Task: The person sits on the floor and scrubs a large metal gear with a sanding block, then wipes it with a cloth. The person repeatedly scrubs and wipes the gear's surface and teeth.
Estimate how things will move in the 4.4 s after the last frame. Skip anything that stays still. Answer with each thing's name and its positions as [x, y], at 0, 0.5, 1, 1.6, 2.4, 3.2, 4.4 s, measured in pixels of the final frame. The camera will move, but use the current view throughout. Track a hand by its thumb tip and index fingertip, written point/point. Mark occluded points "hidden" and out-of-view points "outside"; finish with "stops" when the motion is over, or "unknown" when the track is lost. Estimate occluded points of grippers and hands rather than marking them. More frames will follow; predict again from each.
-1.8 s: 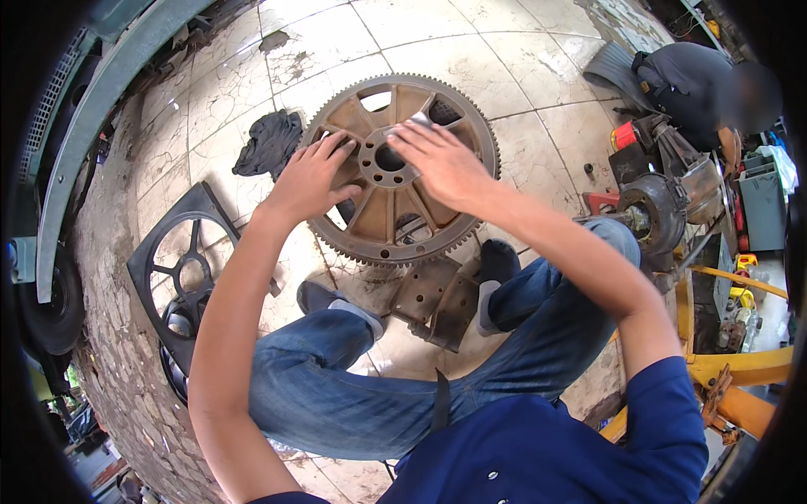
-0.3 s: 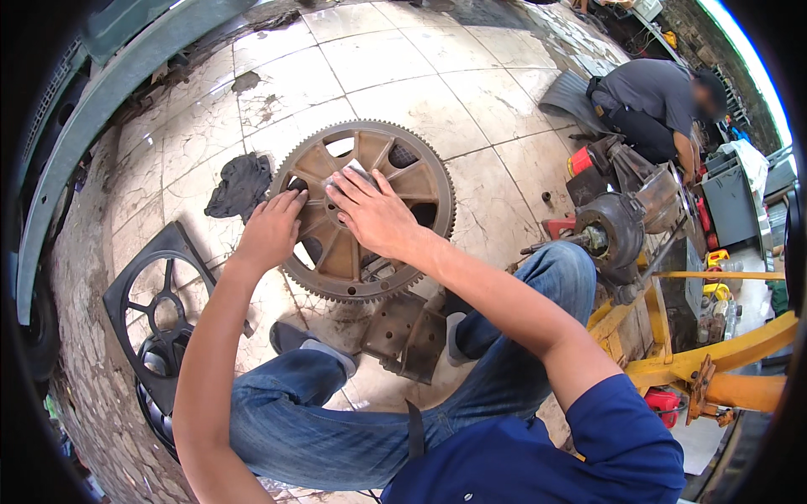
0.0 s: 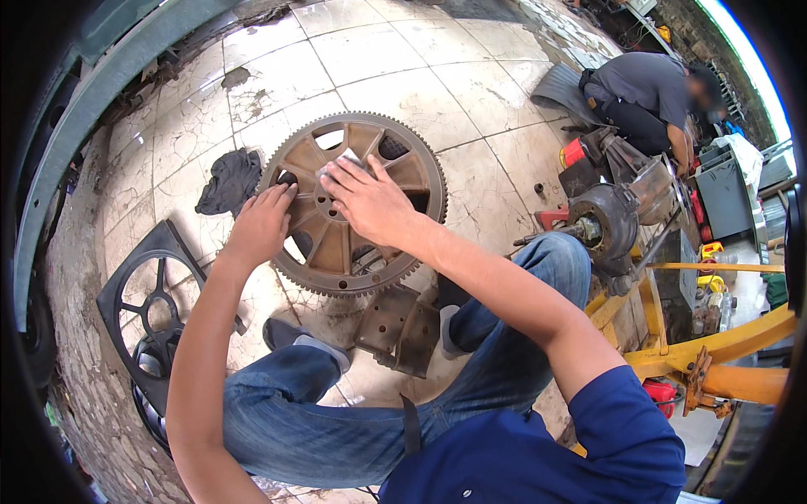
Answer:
grey and red sandpaper piece: [340, 165] [342, 168] [335, 178] [336, 167] [335, 179] [332, 179] [361, 198]
left hand: [283, 218]/[292, 185] [282, 219]/[292, 185] [287, 215]/[293, 184] [287, 216]/[295, 185] [286, 217]/[294, 186] [286, 215]/[294, 185] [312, 217]/[320, 178]
right hand: [337, 206]/[326, 178] [335, 210]/[324, 182] [334, 223]/[320, 197] [337, 201]/[329, 174] [336, 216]/[324, 196] [336, 216]/[322, 192] [373, 245]/[350, 220]

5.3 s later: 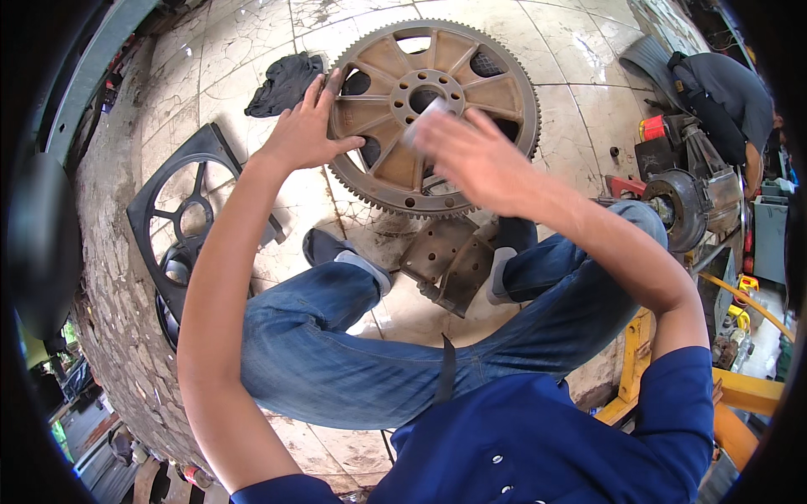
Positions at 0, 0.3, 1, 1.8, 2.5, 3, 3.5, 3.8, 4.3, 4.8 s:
large toothed metal flywheel: [430, 111] [429, 111] [431, 106] [428, 110] [428, 110] [429, 110] [427, 112] [425, 75] outside [476, 9]
grey and red sandpaper piece: [427, 122] [424, 124] [430, 103] [476, 91] [514, 50] [524, 63] [525, 65] [542, 41] [545, 31] [556, 46]
left hand: [360, 141]/[338, 68] [359, 138]/[339, 69] [360, 135]/[347, 73] [448, 216]/[465, 169] [306, 101]/[266, 101] [340, 115]/[336, 135] [330, 116]/[330, 137] [296, 84]/[289, 100] [319, 23]/[269, 23] outside
right hand: [440, 168]/[421, 133] [440, 164]/[420, 135] [444, 150]/[421, 119] [477, 130]/[464, 101] [522, 42]/[513, 43] [498, 77]/[512, 57] [500, 80]/[512, 61] [513, 54]/[524, 29] [512, 31]/[515, 10] [525, 44]/[528, 28]

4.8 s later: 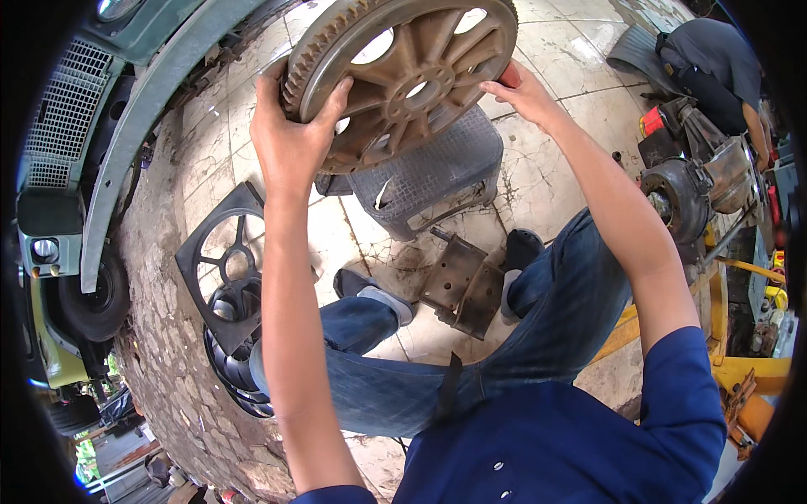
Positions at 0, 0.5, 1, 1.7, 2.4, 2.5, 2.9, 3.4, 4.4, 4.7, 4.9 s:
large toothed metal flywheel: [403, 81] [378, 97] [383, 115] [358, 73] [379, 66] [373, 68] [369, 66] [371, 64] [370, 70] [376, 70] [385, 67]
grey and red sandpaper piece: [509, 76] [494, 67] [510, 65] outside outside outside outside outside outside outside outside
left hand: [347, 84]/[291, 65] [311, 84]/[271, 73] [333, 78]/[286, 56] [335, 92]/[284, 76] [322, 99]/[275, 81] [320, 99]/[273, 81] [317, 97]/[275, 83] [323, 99]/[276, 85] [331, 114]/[282, 95] [341, 112]/[286, 93] [345, 111]/[288, 91]
right hand: [479, 84]/[484, 65] [482, 70]/[475, 51] [512, 53]/[494, 34] outside [480, 1]/outside outside [473, 2]/outside [485, 20]/outside [412, 17]/outside [458, 7]/outside [482, 7]/outside

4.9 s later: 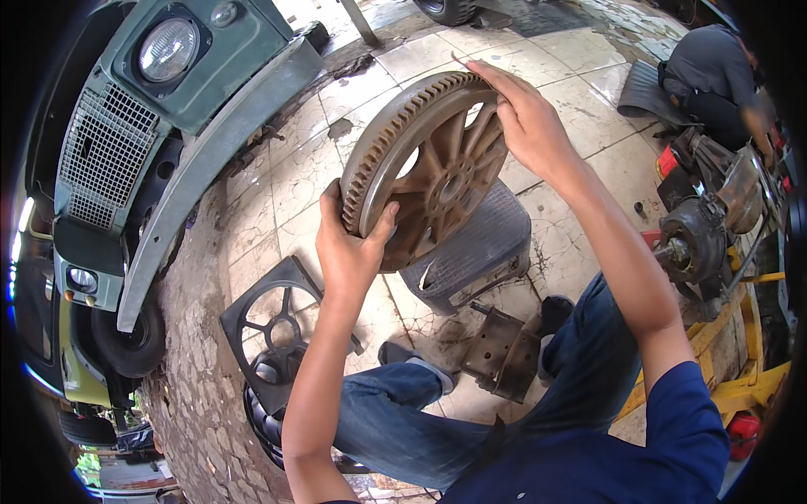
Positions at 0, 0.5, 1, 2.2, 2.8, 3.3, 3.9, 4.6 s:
large toothed metal flywheel: [427, 170] [428, 169] [422, 174] [422, 177] [424, 170] [409, 178] [409, 169] [420, 173]
grey and red sandpaper piece: [468, 63] [472, 63] [428, 95] [481, 76] [483, 92] [428, 110] [439, 89] [451, 90]
left hand: [395, 205]/[343, 184] [391, 204]/[340, 178] [386, 204]/[335, 177] [393, 220]/[337, 188] [350, 198]/[319, 163] [321, 209]/[299, 177] [373, 225]/[315, 171] [393, 229]/[337, 169]
right hand: [501, 100]/[472, 63] [509, 99]/[479, 71] [471, 140]/[428, 119] [494, 123]/[474, 92] [491, 97]/[472, 65] [445, 135]/[417, 103] [448, 141]/[415, 114] [463, 144]/[428, 120]

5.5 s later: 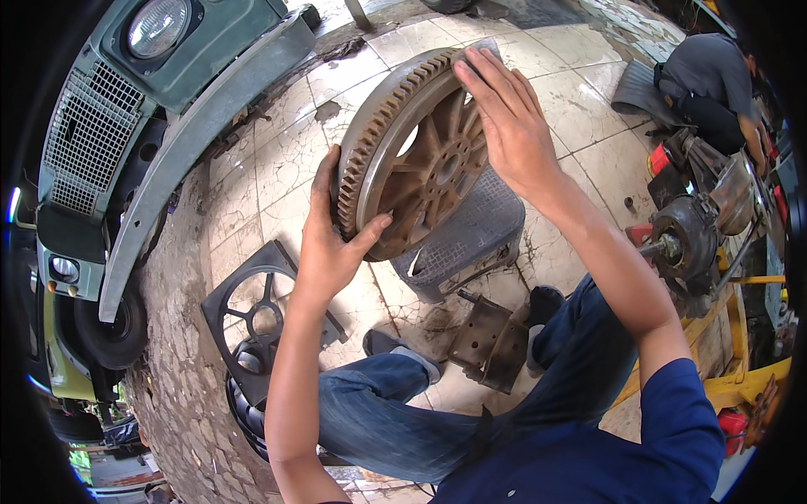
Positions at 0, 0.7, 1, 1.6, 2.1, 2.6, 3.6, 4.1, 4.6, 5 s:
large toothed metal flywheel: [420, 154] [413, 163] [405, 163] [401, 161] [399, 160] [393, 163] [394, 165] [400, 169] [392, 181] [399, 171]
grey and red sandpaper piece: [479, 53] [405, 61] [401, 54] [396, 55] [396, 52] [388, 61] [517, 125] [521, 83] [345, 107] [372, 73]
left hand: [388, 219]/[331, 150] [391, 209]/[335, 141] [391, 210]/[338, 143] [394, 209]/[343, 139] [390, 205]/[341, 139] [390, 204]/[334, 138] [381, 198]/[329, 135] [386, 205]/[336, 140] [388, 206]/[335, 139] [394, 209]/[343, 140]
right hand: [486, 109]/[457, 66] [438, 88]/[407, 59] [430, 94]/[394, 66] [432, 93]/[389, 61] [441, 83]/[389, 58] [414, 70]/[393, 48] [516, 96]/[501, 101] [516, 49]/[494, 53] [362, 113]/[347, 99] [403, 68]/[377, 62]

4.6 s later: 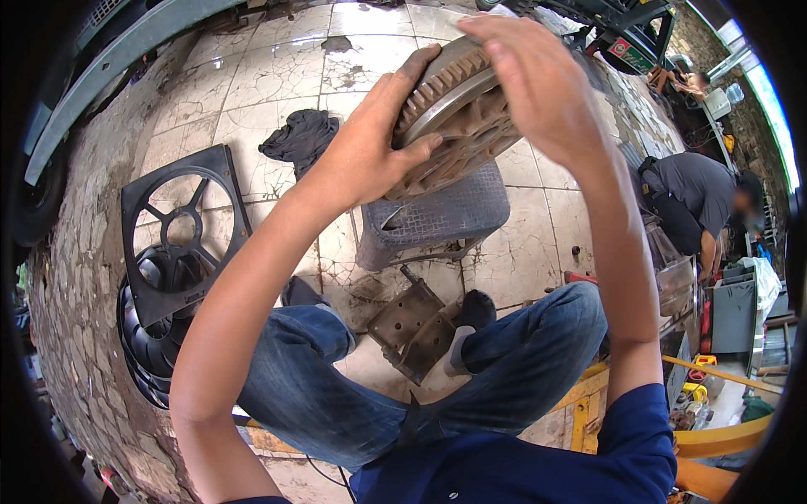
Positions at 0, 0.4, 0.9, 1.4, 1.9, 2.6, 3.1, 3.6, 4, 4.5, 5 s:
large toothed metal flywheel: [460, 120] [475, 114] [483, 111] [480, 114] [485, 117] [463, 114] [456, 123] [459, 168] [448, 175] [412, 200] [435, 244]
grey and red sandpaper piece: [475, 28] [514, 22] [547, 30] [542, 28] [592, 80] [523, 139] [515, 167] [507, 191] [502, 207] [449, 253] hidden
left hand: [435, 141]/[431, 48] [443, 147]/[439, 54] [443, 148]/[441, 55] [440, 145]/[430, 52] [436, 149]/[413, 70] [436, 125]/[387, 96] [439, 92]/[395, 83] [418, 113]/[388, 128] [439, 110]/[407, 115] [439, 165]/[399, 138] [435, 252]/[410, 212]
right hand: [499, 43]/[473, 24] [553, 40]/[518, 18] [583, 45]/[547, 25] [575, 46]/[548, 27] [626, 97]/[598, 79] [543, 110]/[520, 106] [540, 109]/[521, 117] [529, 140]/[522, 162] [501, 180]/[499, 189] [478, 202]/[455, 205] [496, 246]/[471, 233]

